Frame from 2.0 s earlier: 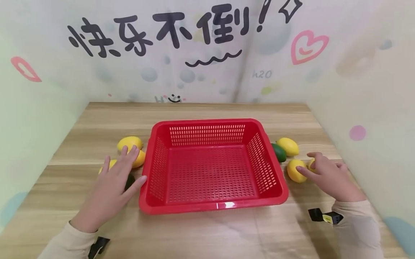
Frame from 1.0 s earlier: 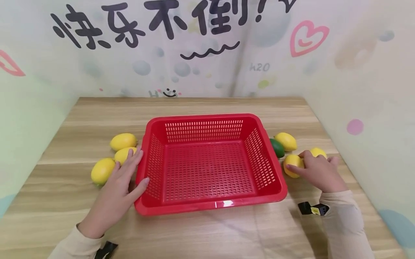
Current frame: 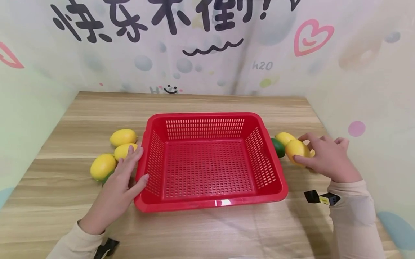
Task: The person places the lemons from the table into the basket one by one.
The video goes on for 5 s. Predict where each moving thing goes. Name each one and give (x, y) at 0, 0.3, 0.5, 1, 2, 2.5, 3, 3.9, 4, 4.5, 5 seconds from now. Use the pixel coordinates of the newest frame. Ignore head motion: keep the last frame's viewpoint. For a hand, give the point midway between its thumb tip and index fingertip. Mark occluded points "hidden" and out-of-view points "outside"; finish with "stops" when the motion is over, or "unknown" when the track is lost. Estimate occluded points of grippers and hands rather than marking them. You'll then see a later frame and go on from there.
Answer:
yellow lemon: (297, 152) (297, 146) (297, 142) (292, 131) (275, 124) (268, 122) (254, 121) (240, 120) (238, 119) (228, 122) (219, 125)
right hand: (295, 149) (295, 144) (294, 140) (291, 129) (273, 123) (266, 120) (252, 120) (237, 118) (236, 118) (226, 122) (217, 123)

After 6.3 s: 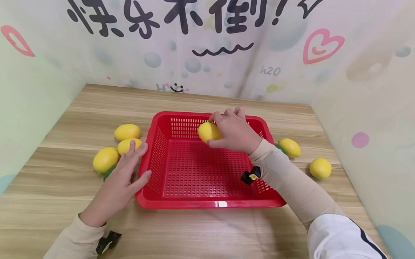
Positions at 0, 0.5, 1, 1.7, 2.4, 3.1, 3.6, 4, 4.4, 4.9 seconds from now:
yellow lemon: (209, 133) (205, 138) (200, 138) (193, 140) (186, 144) stops
right hand: (208, 133) (204, 139) (199, 139) (193, 142) (187, 146) (182, 145) (181, 143) (183, 142) (192, 134) (209, 131)

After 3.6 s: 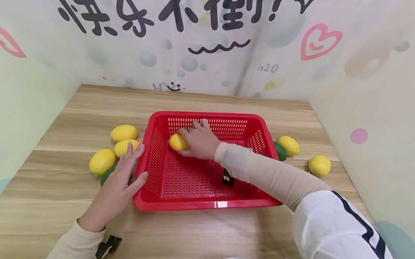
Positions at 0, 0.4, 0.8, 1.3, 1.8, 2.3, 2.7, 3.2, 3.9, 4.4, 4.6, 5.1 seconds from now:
right hand: (178, 143) (181, 142) (189, 134) (206, 131) (224, 127) (241, 123) (256, 120) (268, 123) (281, 128) (282, 136) (281, 139) (279, 144)

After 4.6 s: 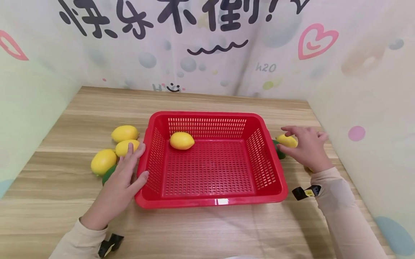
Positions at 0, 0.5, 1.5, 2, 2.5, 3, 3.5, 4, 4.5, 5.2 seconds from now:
dark green lemon: (278, 150) (278, 150) (278, 150) (278, 148) (279, 146) (283, 144) (287, 137) (284, 129) (278, 122) (268, 119)
right hand: (279, 137) (277, 142) (273, 150) (274, 148) (275, 146) (281, 143) (286, 135) (284, 128) (279, 120) (268, 118)

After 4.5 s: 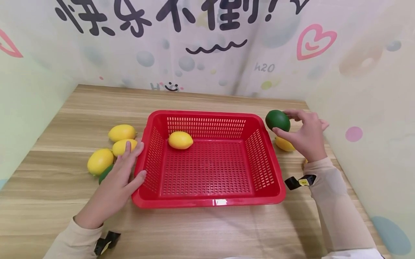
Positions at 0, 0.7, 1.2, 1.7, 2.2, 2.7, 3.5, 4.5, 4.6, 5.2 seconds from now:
dark green lemon: (278, 122) (268, 119) (272, 115) (272, 110) (265, 108) (251, 109) (239, 111) (224, 111) (222, 112) (211, 114)
right hand: (278, 120) (267, 118) (271, 114) (271, 110) (264, 107) (251, 108) (238, 110) (222, 112) (220, 112) (210, 115)

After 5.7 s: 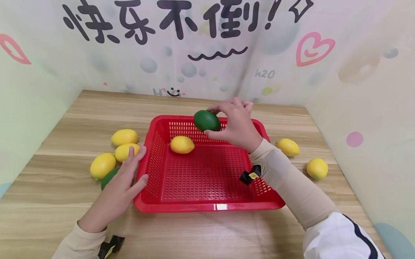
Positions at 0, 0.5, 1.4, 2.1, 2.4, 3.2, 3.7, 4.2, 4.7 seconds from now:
dark green lemon: (207, 122) (201, 125) (191, 132) (185, 139) (182, 143) (180, 149) (179, 155) (178, 158) (177, 160)
right hand: (205, 121) (199, 125) (188, 132) (182, 139) (179, 144) (177, 150) (177, 155) (176, 159) (174, 161)

